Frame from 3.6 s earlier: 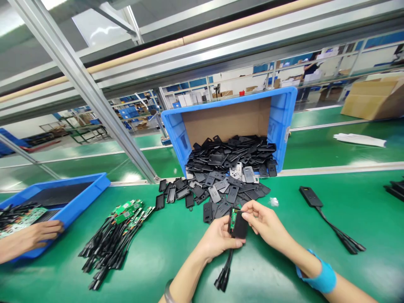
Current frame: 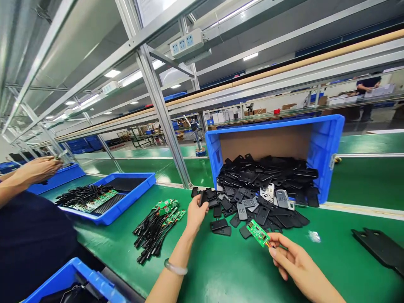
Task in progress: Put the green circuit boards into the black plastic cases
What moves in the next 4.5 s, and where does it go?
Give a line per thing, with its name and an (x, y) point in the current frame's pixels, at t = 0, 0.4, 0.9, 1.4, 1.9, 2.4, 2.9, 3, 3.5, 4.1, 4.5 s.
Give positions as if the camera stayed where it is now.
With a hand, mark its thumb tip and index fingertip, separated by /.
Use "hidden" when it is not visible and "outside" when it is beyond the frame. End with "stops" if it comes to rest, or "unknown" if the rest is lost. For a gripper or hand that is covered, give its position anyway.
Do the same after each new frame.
green circuit board with black cables: (258, 233) (265, 223) (266, 223) (258, 230) (256, 234) (256, 236) (256, 238) (262, 246) (265, 248) (262, 246) (261, 241)
black plastic case base: (203, 199) (259, 226) (256, 227) (255, 230) (256, 235) (256, 236) (256, 239) (262, 248) (264, 250) (262, 249) (261, 244)
left hand: (211, 203)/(208, 199) (257, 222)/(261, 223) (255, 224)/(257, 221) (268, 240)/(258, 220) (258, 227)/(257, 224) (257, 229)/(256, 226) (264, 233)/(261, 229) (270, 241)/(269, 240) (273, 255)/(276, 259) (270, 245)/(271, 243) (269, 240)/(270, 236)
right hand: (270, 247)/(262, 240) (276, 235)/(273, 228) (280, 235)/(273, 222) (275, 243)/(265, 230) (267, 248)/(273, 256) (267, 248)/(277, 265) (264, 246)/(276, 260) (269, 243)/(271, 251) (272, 246)/(268, 250) (304, 234)/(303, 240) (279, 242)/(272, 234)

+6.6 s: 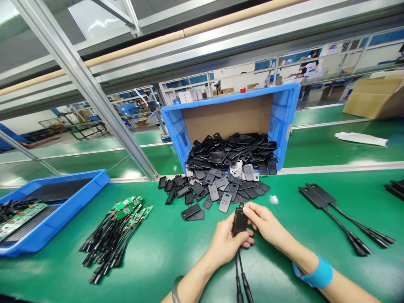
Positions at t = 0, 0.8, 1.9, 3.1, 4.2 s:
black plastic case base: (239, 222) hidden (302, 200) stops
black plastic case lid: (241, 221) hidden (302, 199) stops
black plastic case base: hidden hidden (192, 204) (230, 221) (223, 214)
left hand: (253, 233)/(250, 218) (245, 232)/(238, 202) (195, 206)/(198, 199) (235, 227)/(231, 216) (228, 215)/(226, 204)
right hand: (243, 206)/(243, 218) (291, 196)/(290, 194) (239, 218)/(234, 220) (247, 214)/(243, 209) (239, 223)/(229, 211)

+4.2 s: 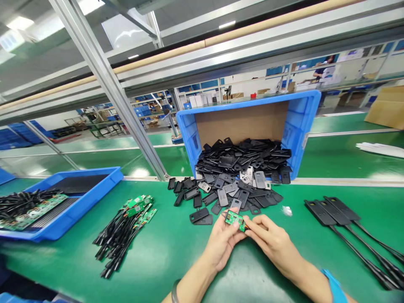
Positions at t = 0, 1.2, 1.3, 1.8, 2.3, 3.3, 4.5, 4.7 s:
green circuit board with black cables: (235, 221) (232, 223) (232, 223) (240, 233) (243, 232) (246, 234) (235, 222) (235, 224)
black plastic case base: (234, 221) (231, 223) (232, 223) (240, 235) (242, 234) (243, 234) (235, 224) (235, 225)
black plastic case lid: hidden hidden hidden hidden hidden hidden (254, 239) (262, 236)
left hand: (239, 222)/(237, 211) (232, 218)/(230, 216) (233, 219)/(231, 216) (247, 230)/(247, 229) (249, 239)/(252, 242) (248, 240)/(251, 243) (243, 223)/(243, 216) (250, 241)/(242, 214)
right hand: (251, 232)/(240, 219) (242, 230)/(247, 246) (242, 230)/(248, 245) (248, 230)/(245, 233) (250, 230)/(246, 232) (248, 228)/(247, 233) (249, 237)/(252, 223) (255, 223)/(259, 223)

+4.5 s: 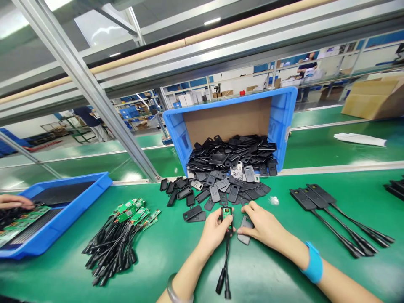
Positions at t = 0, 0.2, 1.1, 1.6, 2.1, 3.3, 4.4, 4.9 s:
black plastic case base: (227, 218) (226, 219) (233, 220) (237, 224) (237, 219) (295, 201) stops
black plastic case lid: (246, 230) (252, 226) (241, 221) (239, 223) (238, 218) (295, 200) stops
left hand: (234, 216)/(234, 210) (240, 232)/(233, 208) (249, 236)/(243, 219) (252, 239)/(247, 221) (251, 235)/(244, 210) (139, 227)/(142, 223) (203, 198)/(203, 197) (233, 210)/(229, 201)
right hand: (240, 229)/(243, 215) (245, 215)/(249, 215) (244, 208)/(245, 207) (242, 211)/(245, 208) (238, 213)/(237, 208) (257, 210)/(254, 207) (249, 211)/(249, 221) (249, 209)/(245, 202)

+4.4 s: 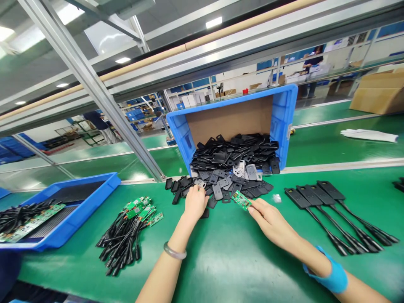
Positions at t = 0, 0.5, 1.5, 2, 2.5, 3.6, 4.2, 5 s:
green circuit board with black cables: (241, 200) (239, 200) (232, 211) (230, 211) (230, 212) (237, 222) (240, 223) (238, 214)
black plastic case base: hidden (225, 203) (229, 211) (229, 212) (229, 213) (236, 222) (237, 223) (238, 215)
left hand: (206, 196)/(206, 195) (235, 207)/(231, 199) (233, 208)/(231, 199) (229, 206)/(227, 202) (229, 206)/(227, 205) (243, 223)/(246, 223) (242, 225)/(244, 229) (250, 222)/(246, 213)
right hand: (250, 207)/(251, 218) (250, 206)/(246, 199) (245, 217)/(235, 212) (241, 222)/(246, 224) (240, 220)/(247, 231) (243, 218)/(238, 218) (241, 217)/(243, 222) (258, 194)/(256, 193)

